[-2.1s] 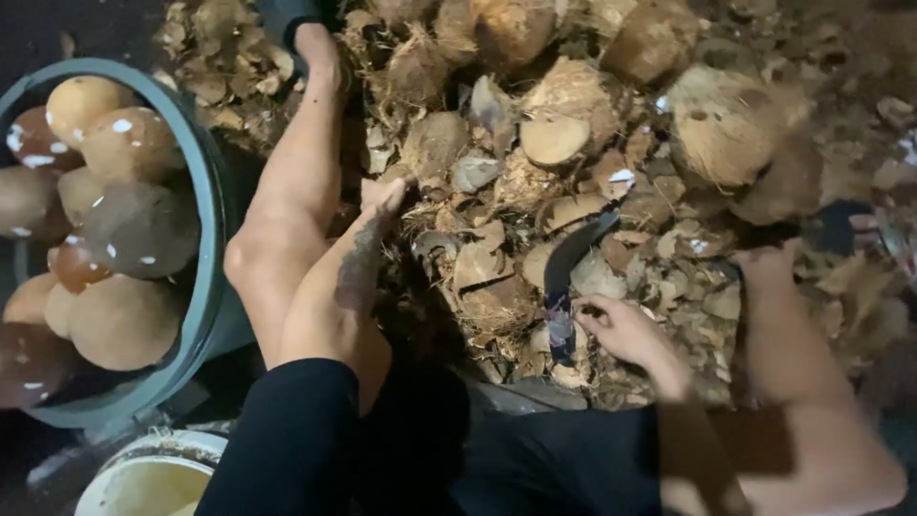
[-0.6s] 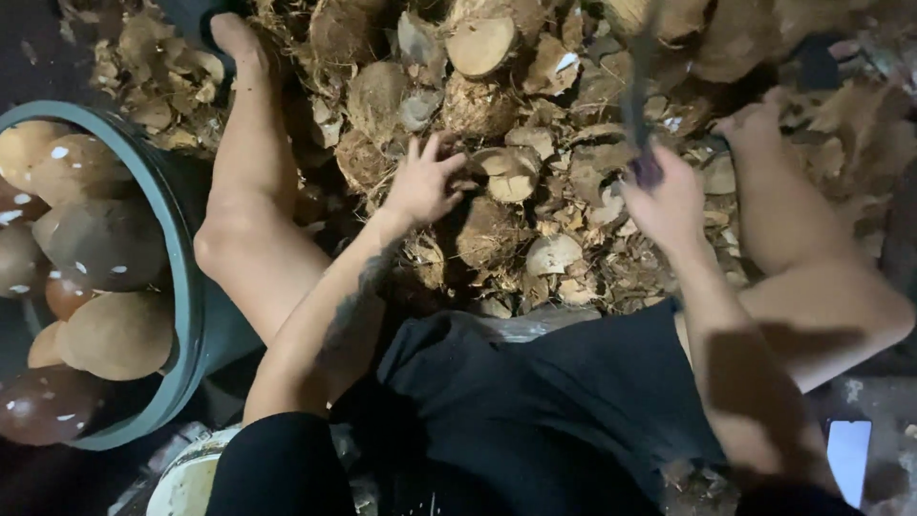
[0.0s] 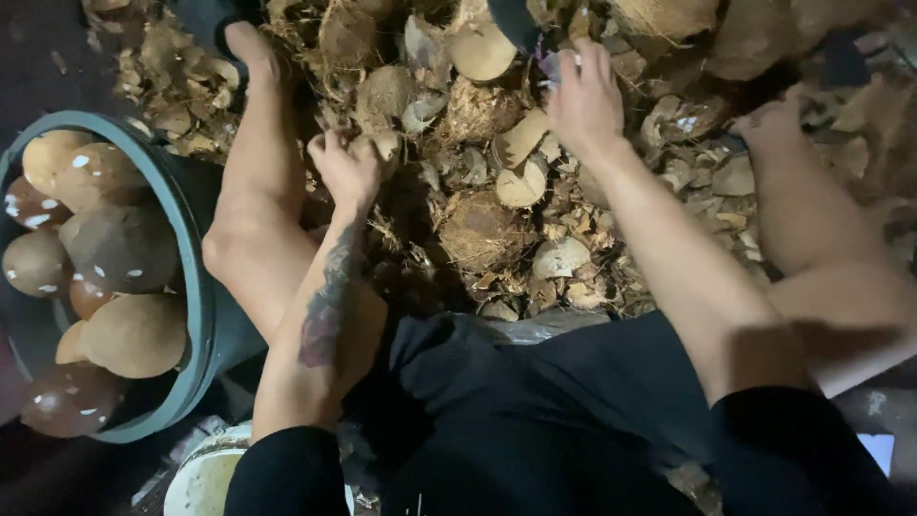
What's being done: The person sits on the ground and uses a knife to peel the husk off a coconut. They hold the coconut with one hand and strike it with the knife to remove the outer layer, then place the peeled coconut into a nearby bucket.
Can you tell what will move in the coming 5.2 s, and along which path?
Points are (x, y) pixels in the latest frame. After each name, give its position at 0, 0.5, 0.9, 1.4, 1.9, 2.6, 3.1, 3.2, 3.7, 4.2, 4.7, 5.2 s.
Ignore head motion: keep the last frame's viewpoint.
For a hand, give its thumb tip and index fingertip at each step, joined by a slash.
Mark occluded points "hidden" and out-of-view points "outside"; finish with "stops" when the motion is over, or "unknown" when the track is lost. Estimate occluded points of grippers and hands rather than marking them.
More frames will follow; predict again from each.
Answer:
curved dark knife: (527, 36) (546, 62) stops
fibrous brown coconut: (481, 110) (481, 110) (481, 110) (481, 110) (481, 110) (481, 110) (481, 110) (481, 110) (481, 110) (481, 110) (483, 106) (442, 171)
pale round shell piece: (560, 258) (560, 258) (560, 258) (560, 258) (560, 258) (560, 258) (557, 269) (574, 270) hidden hidden hidden hidden
left hand: (362, 140)/(348, 131) (426, 153)/(412, 129) (501, 271)/(508, 219) (481, 233)/(488, 207) (471, 224)/(470, 197) (452, 222)/(448, 199) (453, 206)/(451, 185) (449, 211)/(447, 191) (430, 195)/(431, 186) (410, 175)/(411, 168) (399, 164)/(400, 158) (480, 223)/(432, 122)
right hand: (556, 89)/(560, 53) (582, 211)/(559, 190) (523, 208)/(513, 198) (640, 238)/(614, 220) (557, 222)/(532, 190) (583, 238)/(568, 212) (559, 297)/(549, 280) (605, 283)/(585, 282) (503, 240)/(506, 216) (536, 239)/(540, 237) (455, 144)/(452, 144) (443, 174)/(439, 168)

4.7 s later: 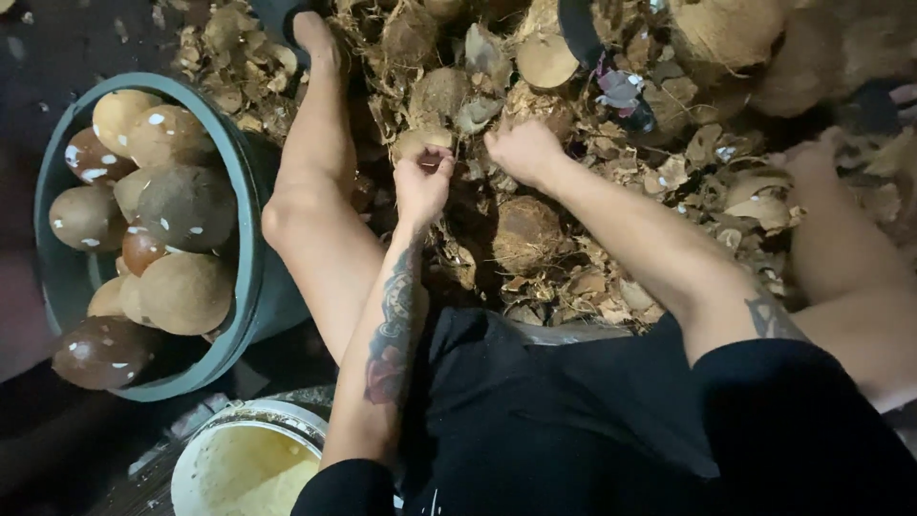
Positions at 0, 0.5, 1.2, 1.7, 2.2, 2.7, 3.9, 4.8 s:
curved dark knife: (602, 69) (602, 69) (574, 61) (616, 131) (714, 263) (619, 267) (550, 255) (610, 223)
fibrous brown coconut: (537, 112) (504, 163) (500, 183) (454, 160) (470, 187) (464, 179) (470, 175) (463, 180)
left hand: (448, 160)/(450, 154) (531, 219)/(501, 116) (518, 215)/(494, 146) (388, 149)/(438, 126) (418, 171)/(457, 158) (409, 173)/(450, 158) (416, 169)/(450, 149) (411, 172)/(445, 148)
right hand: (503, 147)/(499, 147) (497, 169)/(493, 164) (587, 126)/(599, 72) (586, 194)/(602, 180) (595, 313)/(609, 325) (552, 321)/(559, 325) (530, 283)/(542, 292) (561, 214)/(580, 202)

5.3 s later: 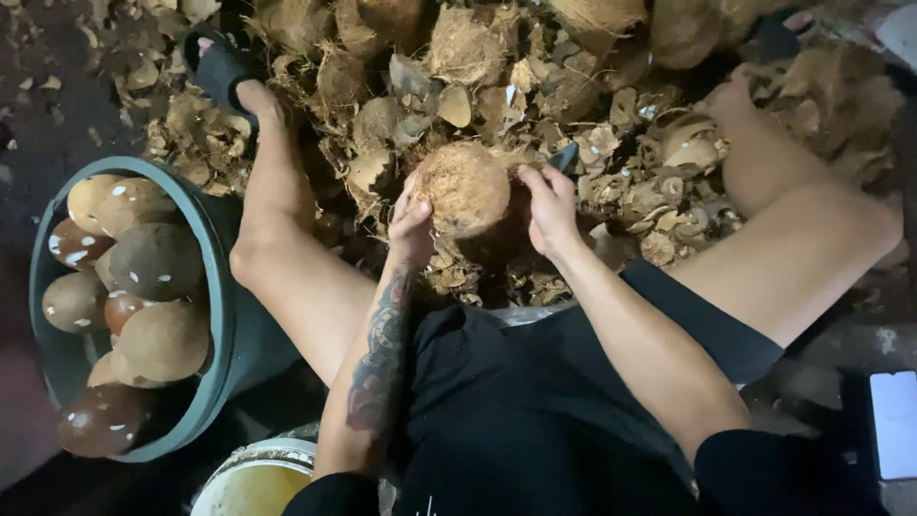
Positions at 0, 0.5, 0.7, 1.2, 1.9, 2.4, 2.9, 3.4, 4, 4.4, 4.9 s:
fibrous brown coconut: (463, 188) (497, 221) (489, 215) (500, 207) (485, 228) (482, 228) stops
left hand: (432, 205)/(429, 159) (487, 253)/(478, 177) (511, 260)/(484, 165) (524, 243)/(497, 181) (499, 244)/(491, 195) (491, 244)/(487, 192) (483, 243)/(477, 190) (486, 237)/(482, 189) (490, 235)/(480, 188) (470, 251)/(468, 198) (475, 248)/(473, 188)
right hand: (514, 162)/(522, 159) (525, 190)/(539, 172) (495, 201)/(505, 168) (518, 161)/(532, 159) (506, 194)/(504, 184) (505, 204)/(501, 188) (598, 133)/(592, 130) (501, 197)/(503, 181) (516, 177)/(510, 180) (624, 145)/(621, 132) (472, 211)/(469, 187)

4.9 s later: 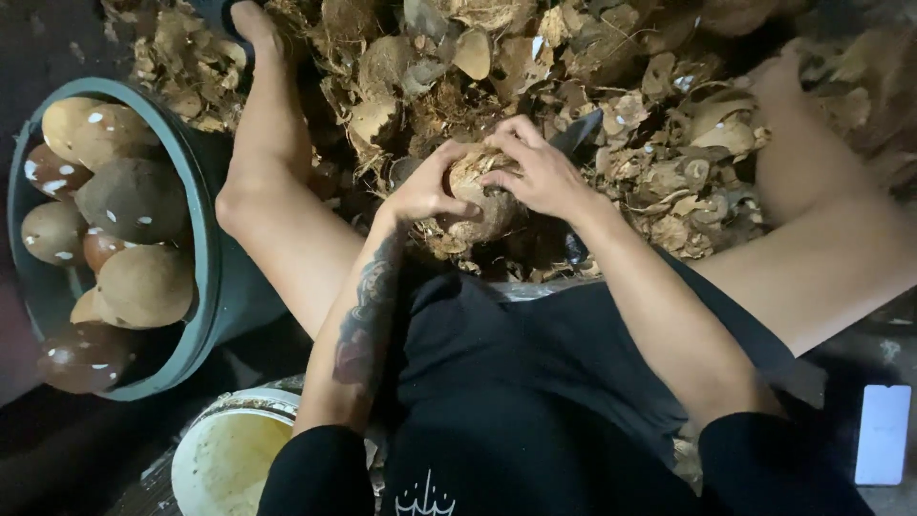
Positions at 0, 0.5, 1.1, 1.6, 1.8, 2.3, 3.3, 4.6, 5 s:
fibrous brown coconut: (483, 193) (488, 181) (503, 206) (490, 188) (498, 197) (482, 193) (491, 171) (481, 160) (482, 181)
left hand: (479, 217)/(484, 151) (508, 216)/(479, 156) (494, 247)/(499, 161) (492, 232)/(480, 151) (486, 244)/(490, 156) (489, 227)/(487, 156) (508, 191)/(471, 143) (500, 206)/(471, 110) (508, 228)/(478, 137)
right hand: (481, 178)/(480, 150) (492, 159)/(516, 167) (612, 120)/(601, 115) (491, 179)/(498, 174) (568, 113)/(570, 98) (481, 201)/(478, 141) (532, 122)/(535, 140) (557, 108)/(565, 85) (493, 197)/(479, 169)

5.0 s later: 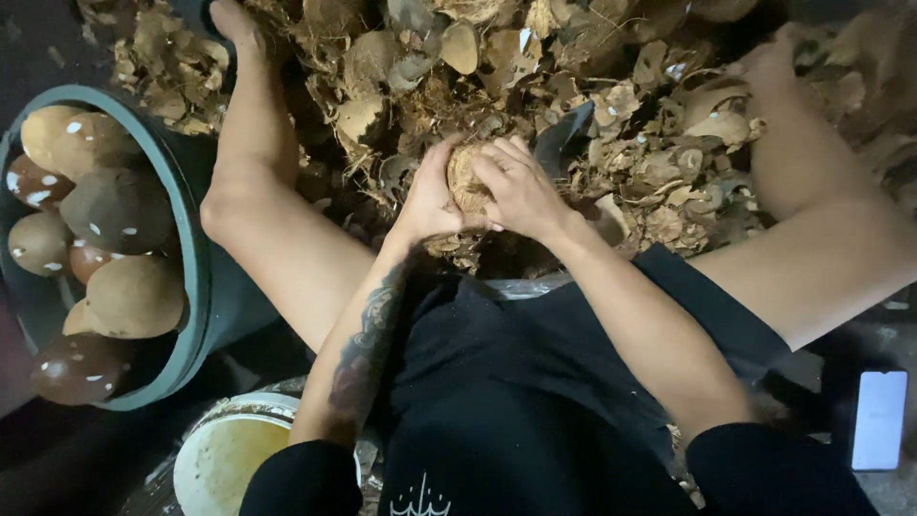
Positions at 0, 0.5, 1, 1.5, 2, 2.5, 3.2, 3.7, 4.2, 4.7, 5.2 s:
fibrous brown coconut: (471, 179) (469, 187) (453, 180) (459, 194) (455, 198) (456, 193) (447, 181) stops
left hand: (498, 227)/(466, 134) (478, 240)/(466, 144) (477, 226)/(461, 141) (473, 230)/(457, 153) (465, 236)/(449, 158) (465, 233)/(462, 155) (428, 146)/(429, 153) (434, 156)/(432, 159) (435, 150)/(425, 157) (439, 156)/(432, 147) (439, 156)/(432, 149)
right hand: (484, 195)/(468, 167) (518, 136)/(526, 130) (470, 172)/(465, 159) (523, 143)/(529, 129) (530, 172)/(530, 139) (502, 176)/(500, 157) (428, 208)/(431, 185) (601, 122)/(595, 110) (450, 171)/(447, 167) (476, 159)/(482, 139) (510, 132)/(512, 134)

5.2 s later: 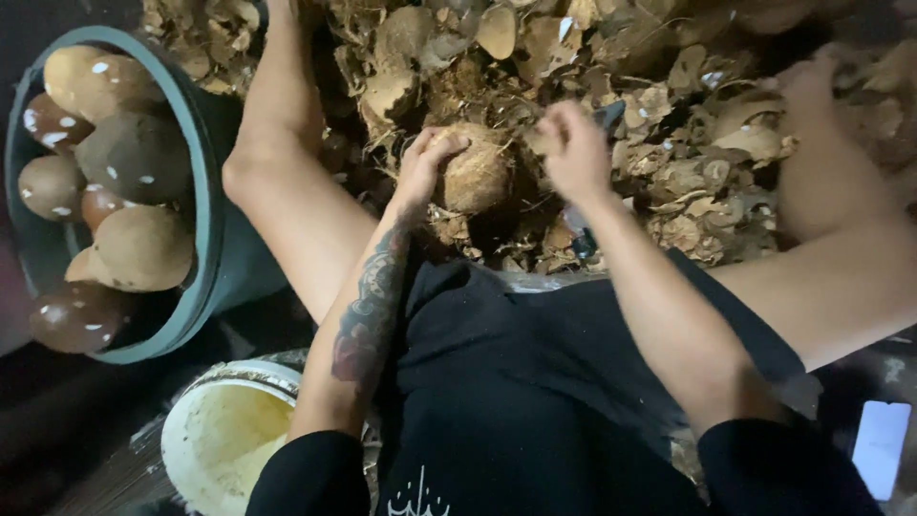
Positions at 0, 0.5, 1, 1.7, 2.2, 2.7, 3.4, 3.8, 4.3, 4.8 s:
curved dark knife: (580, 215) (580, 215) (580, 215) (580, 215) (580, 215) (580, 215) (580, 215) (580, 215) (580, 215) (574, 189)
fibrous brown coconut: (473, 169) (470, 167) (467, 165) (462, 168) (463, 162) (460, 156) (474, 167) (476, 173) (464, 157) (442, 136)
left hand: (467, 137)/(459, 130) (465, 134)/(458, 131) (459, 138)/(459, 133) (453, 141)/(453, 134) (454, 125)/(449, 133) (439, 106)/(454, 124) (470, 143)/(460, 133) (471, 155)/(467, 132) (448, 142)/(447, 109) (389, 112)/(439, 103)
right hand: (541, 120)/(543, 123) (522, 133)/(538, 122) (498, 135)/(499, 134) (548, 133)/(548, 124) (489, 131)/(488, 132) (436, 206)/(435, 173) (906, 29)/outside (895, 115)/outside (583, 197)/(589, 199) (563, 222)/(570, 212)

